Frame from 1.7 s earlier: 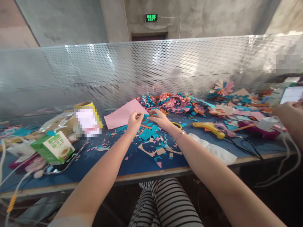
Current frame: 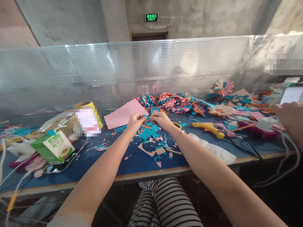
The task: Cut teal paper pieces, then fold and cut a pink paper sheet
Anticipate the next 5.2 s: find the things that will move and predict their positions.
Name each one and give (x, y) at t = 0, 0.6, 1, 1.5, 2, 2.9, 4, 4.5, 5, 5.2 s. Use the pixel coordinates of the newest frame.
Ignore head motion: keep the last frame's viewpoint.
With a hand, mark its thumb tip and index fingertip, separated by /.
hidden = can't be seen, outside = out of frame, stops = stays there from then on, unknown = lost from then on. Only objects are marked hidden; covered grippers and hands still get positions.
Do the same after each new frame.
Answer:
right hand: (148, 117)/(151, 120) (149, 117)/(152, 119) (149, 117)/(147, 115) (150, 116)/(148, 116) (151, 116)/(148, 118) (148, 114)/(149, 114) (149, 117)/(147, 113) (148, 120)/(146, 119) (150, 116)/(150, 116) (150, 115)/(150, 115)

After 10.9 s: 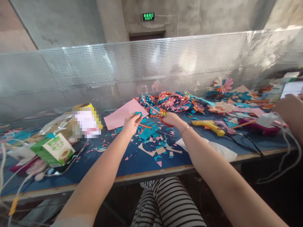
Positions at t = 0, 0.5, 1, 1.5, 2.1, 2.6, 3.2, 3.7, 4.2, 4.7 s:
small teal paper piece: (138, 114) (136, 111) (135, 111) (135, 111) (135, 111) (135, 111) (136, 111) (135, 109) stops
left hand: (141, 114)/(138, 113) (138, 111)/(135, 111) (138, 111)/(135, 111) (138, 111)/(135, 111) (137, 111)/(134, 111) (138, 111)/(134, 112) (139, 111)/(135, 111) (137, 110)/(135, 110) stops

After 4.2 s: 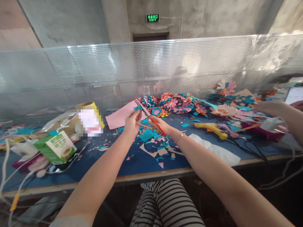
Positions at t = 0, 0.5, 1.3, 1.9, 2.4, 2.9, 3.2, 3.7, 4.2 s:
small teal paper piece: (138, 109) (137, 109) (146, 114) (150, 117) stops
scissors with yellow and orange handles: (150, 117) (150, 116) (167, 126) (179, 124) stops
left hand: (140, 109)/(137, 110) (139, 110)/(136, 110) (146, 114)/(145, 113) (152, 120)/(150, 117) (150, 117)/(146, 116) stops
right hand: (147, 120)/(151, 123) (146, 121)/(151, 124) (157, 114)/(157, 117) (150, 117)/(152, 116) (149, 119)/(152, 117) stops

